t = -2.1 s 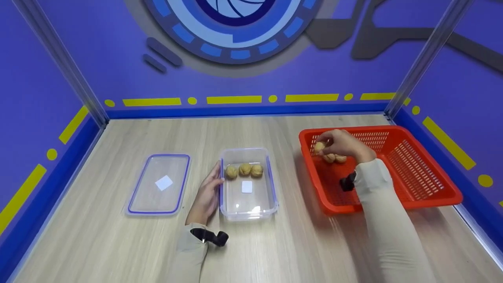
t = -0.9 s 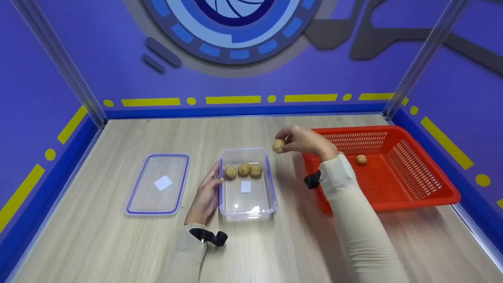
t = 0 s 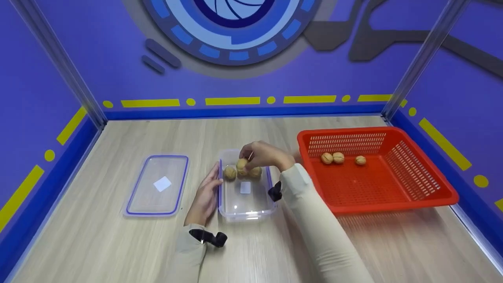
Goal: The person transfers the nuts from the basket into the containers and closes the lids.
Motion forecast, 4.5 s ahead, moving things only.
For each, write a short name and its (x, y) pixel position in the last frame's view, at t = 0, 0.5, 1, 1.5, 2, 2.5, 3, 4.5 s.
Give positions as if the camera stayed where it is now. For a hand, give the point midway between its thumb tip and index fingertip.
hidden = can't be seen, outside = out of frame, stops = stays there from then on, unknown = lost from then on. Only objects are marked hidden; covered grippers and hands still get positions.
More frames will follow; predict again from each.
walnut: (242, 164) (234, 176) (232, 185) (233, 189) stops
right hand: (247, 169) (239, 179) (236, 188) (236, 191) (236, 187) (238, 176) (248, 161) (313, 149)

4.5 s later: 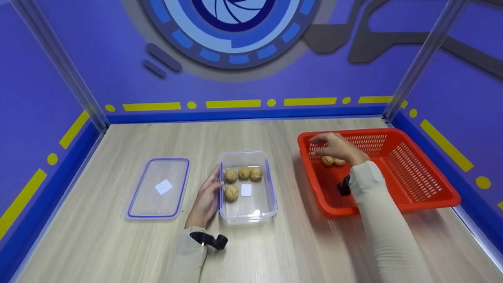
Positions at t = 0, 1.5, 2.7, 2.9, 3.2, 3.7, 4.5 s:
walnut: (328, 160) (325, 167) (326, 164) (325, 161) (323, 158) (317, 151) (292, 149)
right hand: (313, 151) (326, 170) (327, 167) (326, 165) (324, 161) (319, 154) (295, 153)

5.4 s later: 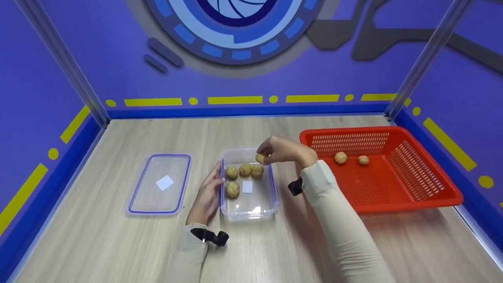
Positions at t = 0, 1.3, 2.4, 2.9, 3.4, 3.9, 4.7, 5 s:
walnut: (261, 158) (243, 182) (247, 187) stops
right hand: (264, 162) (247, 184) (247, 186) (250, 176) (263, 162) (287, 151) (323, 152) (329, 154)

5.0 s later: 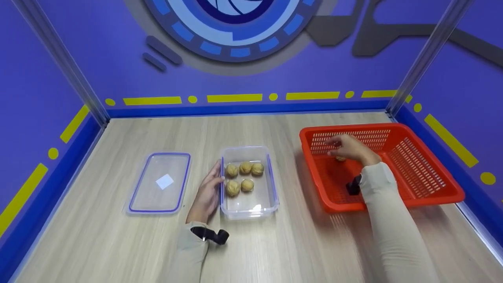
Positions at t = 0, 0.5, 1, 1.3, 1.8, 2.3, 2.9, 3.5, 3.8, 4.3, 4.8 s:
walnut: (340, 156) (340, 156) (339, 158) (338, 163) (337, 165) (332, 160) (327, 152) (313, 146) (298, 147) (270, 156) (248, 165)
right hand: (329, 152) (337, 155) (337, 161) (335, 165) (336, 168) (333, 164) (328, 157) (313, 153) (298, 152) (272, 162) (250, 170)

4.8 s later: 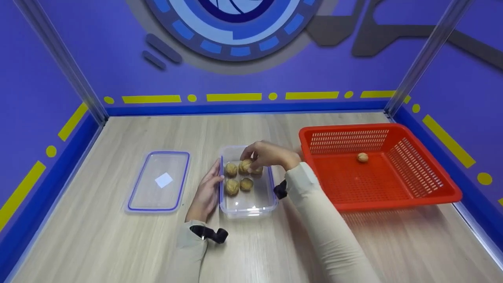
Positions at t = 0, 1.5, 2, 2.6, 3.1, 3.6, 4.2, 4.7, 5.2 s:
walnut: (248, 164) (242, 178) stops
right hand: (250, 169) (243, 181) (243, 182) (246, 173) (255, 161) (281, 147) (330, 138) (351, 147) (357, 158)

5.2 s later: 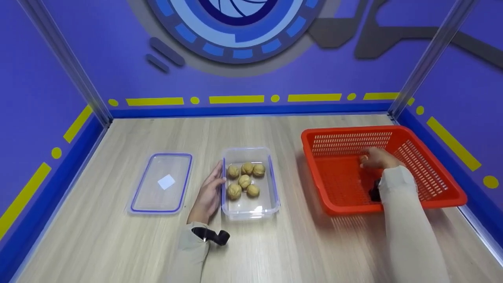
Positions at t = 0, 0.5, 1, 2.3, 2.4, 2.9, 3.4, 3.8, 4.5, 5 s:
walnut: (364, 160) (362, 166) (354, 163) (297, 149) (290, 150) (262, 163) (250, 171) (245, 177) (239, 178) (235, 178)
right hand: (360, 161) (359, 169) (353, 166) (297, 153) (290, 156) (265, 166) (254, 174) (250, 181) (244, 181) (240, 180)

